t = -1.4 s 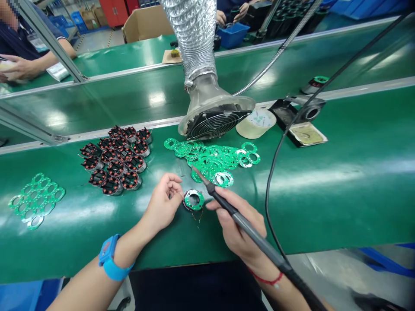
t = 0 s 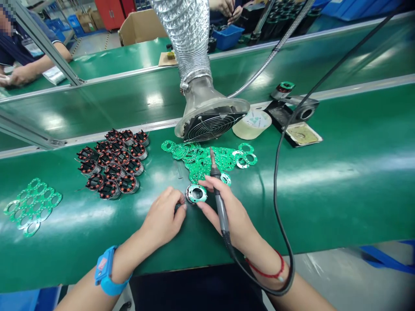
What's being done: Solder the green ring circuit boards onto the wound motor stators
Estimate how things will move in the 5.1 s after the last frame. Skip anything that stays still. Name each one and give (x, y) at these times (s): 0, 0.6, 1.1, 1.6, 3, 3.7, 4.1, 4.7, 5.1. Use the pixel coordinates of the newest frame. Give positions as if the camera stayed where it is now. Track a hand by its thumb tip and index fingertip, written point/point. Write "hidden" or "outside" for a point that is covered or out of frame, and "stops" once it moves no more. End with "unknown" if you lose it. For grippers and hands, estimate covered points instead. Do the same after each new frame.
soldering iron: (220, 203) (206, 219) (234, 227) (252, 237) (207, 222) (193, 206) (207, 213) (241, 240) (234, 225)
wound stator with green ring board: (196, 195) (189, 206) (189, 202) (189, 202) (187, 200) stops
left hand: (183, 204)/(184, 206) (185, 198)/(184, 201) (178, 195)/(178, 200) (176, 196)/(176, 200) (180, 197)/(179, 202) (174, 194)/(172, 200) stops
right hand: (200, 202)/(203, 178) (193, 213)/(185, 194) (210, 209)/(206, 192) (225, 226)/(214, 216) (193, 213)/(183, 198) (182, 206)/(177, 184) (194, 204)/(189, 184) (215, 225)/(206, 217) (212, 213)/(209, 195)

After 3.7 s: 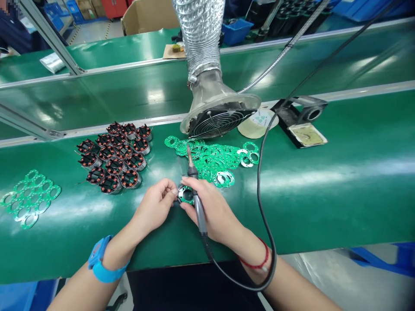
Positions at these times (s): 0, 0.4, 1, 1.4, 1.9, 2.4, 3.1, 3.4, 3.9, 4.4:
soldering iron: (198, 203) (214, 211) (250, 238) (242, 224) (209, 206) (209, 209) (215, 203) (215, 202) (214, 203) (237, 200)
wound stator with green ring board: (186, 195) (188, 196) (187, 196) (186, 196) (185, 196) (187, 199) (201, 191) (204, 192) (211, 194) (154, 98)
left hand: (178, 190)/(175, 196) (178, 191)/(176, 196) (176, 191)/(176, 198) (176, 191)/(175, 198) (176, 193)/(177, 195) (191, 202)/(191, 186) (190, 205)/(190, 181) (191, 208)/(187, 181) (195, 202)/(194, 180) (153, 118)/(144, 110)
right hand: (186, 202)/(182, 180) (199, 201)/(196, 181) (222, 223)/(212, 214) (219, 210)/(217, 192) (192, 203)/(193, 179) (193, 202)/(194, 185) (200, 195)/(202, 179) (200, 195)/(202, 178) (203, 198)/(200, 180) (221, 196)/(226, 175)

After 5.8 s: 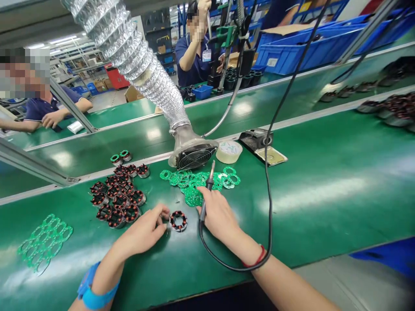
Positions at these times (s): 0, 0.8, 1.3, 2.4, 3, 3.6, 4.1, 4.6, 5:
soldering iron: (207, 197) (236, 239) (252, 247) (231, 245) (211, 230) (211, 224) (194, 224) (203, 236) (212, 228)
wound motor stator: (178, 221) (178, 223) (184, 222) (183, 224) (186, 232) (188, 226) (182, 225) (186, 230) (190, 229)
green ring circuit board: hidden (196, 219) (196, 219) (196, 219) (201, 222) (206, 227) (193, 224) (195, 228) (194, 233)
left hand: (165, 224)/(172, 220) (179, 233)/(185, 215) (184, 232)/(186, 214) (185, 232)/(186, 216) (189, 243)/(190, 222) (181, 244)/(188, 227) (184, 232)/(186, 219) (198, 239)/(192, 219) (192, 237)/(197, 220)
right hand: (202, 205)/(198, 190) (216, 229)/(211, 218) (226, 237)/(222, 234) (218, 234)/(208, 221) (198, 227)/(194, 209) (195, 228)/(196, 207) (180, 226)/(181, 209) (198, 233)/(188, 213) (202, 233)/(199, 214)

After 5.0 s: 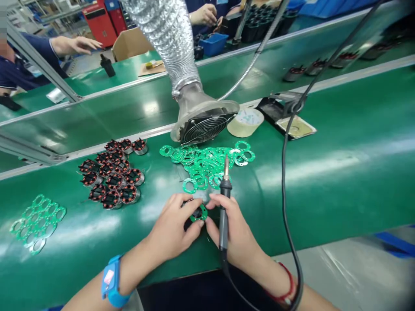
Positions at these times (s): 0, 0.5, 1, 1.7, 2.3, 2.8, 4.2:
soldering iron: (224, 212) (225, 217) (228, 217) (228, 221) (206, 202) (209, 224) (207, 206)
wound motor stator: (197, 213) (196, 214) (198, 213) (197, 214) (192, 203) (187, 205) (189, 201)
green ring circuit board: (198, 213) (196, 214) (197, 213) (195, 211) (192, 199) (188, 203) (190, 200)
left hand: (199, 220)/(204, 201) (198, 220)/(204, 199) (199, 218)/(203, 200) (196, 215)/(198, 201) (177, 204)/(178, 211) (178, 203)/(178, 210) (179, 201)/(176, 200)
right hand: (210, 216)/(209, 196) (211, 217)/(209, 200) (213, 217)/(213, 199) (213, 216)/(211, 203) (192, 208)/(190, 189) (197, 215)/(186, 203) (193, 209)/(189, 186)

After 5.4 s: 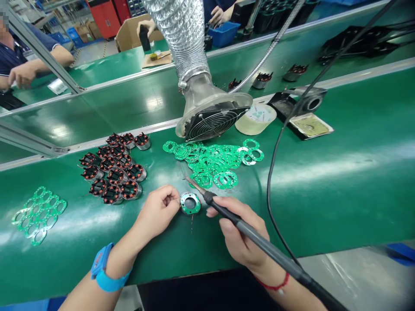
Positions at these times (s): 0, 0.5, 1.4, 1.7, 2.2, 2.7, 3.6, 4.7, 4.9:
soldering iron: (245, 229) (261, 235) (203, 221) (217, 207) (203, 231) (217, 221) (256, 236) (212, 216) (209, 218)
wound motor stator: (190, 205) (189, 206) (188, 207) (195, 198) (193, 201) stops
green ring circuit board: (190, 203) (189, 205) (188, 206) (196, 196) (193, 199) stops
left hand: (177, 201)/(177, 206) (177, 203)/(177, 207) (178, 201)/(176, 204) (185, 211)/(183, 208) (180, 200)/(179, 205) (177, 197)/(178, 205) (177, 197)/(177, 203) (178, 193)/(179, 192) (180, 200)/(184, 192)
right hand: (221, 218)/(212, 201) (231, 227)/(216, 217) (196, 216)/(180, 195) (198, 206)/(198, 182) (192, 221)/(180, 202) (204, 209)/(196, 191) (234, 229)/(217, 216) (193, 208)/(195, 188) (194, 208)/(193, 189)

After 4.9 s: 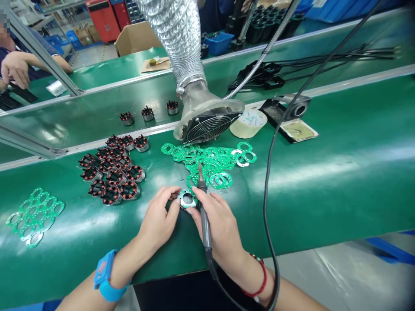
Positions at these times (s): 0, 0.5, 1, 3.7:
soldering iron: (205, 216) (204, 213) (207, 208) hidden
wound motor stator: (187, 200) (184, 200) (191, 194) (127, 125)
green ring circuit board: (187, 199) (186, 197) (191, 193) (126, 122)
left hand: (178, 199)/(182, 191) (187, 207)/(188, 185) (182, 208)/(183, 188) (121, 123)/(120, 115)

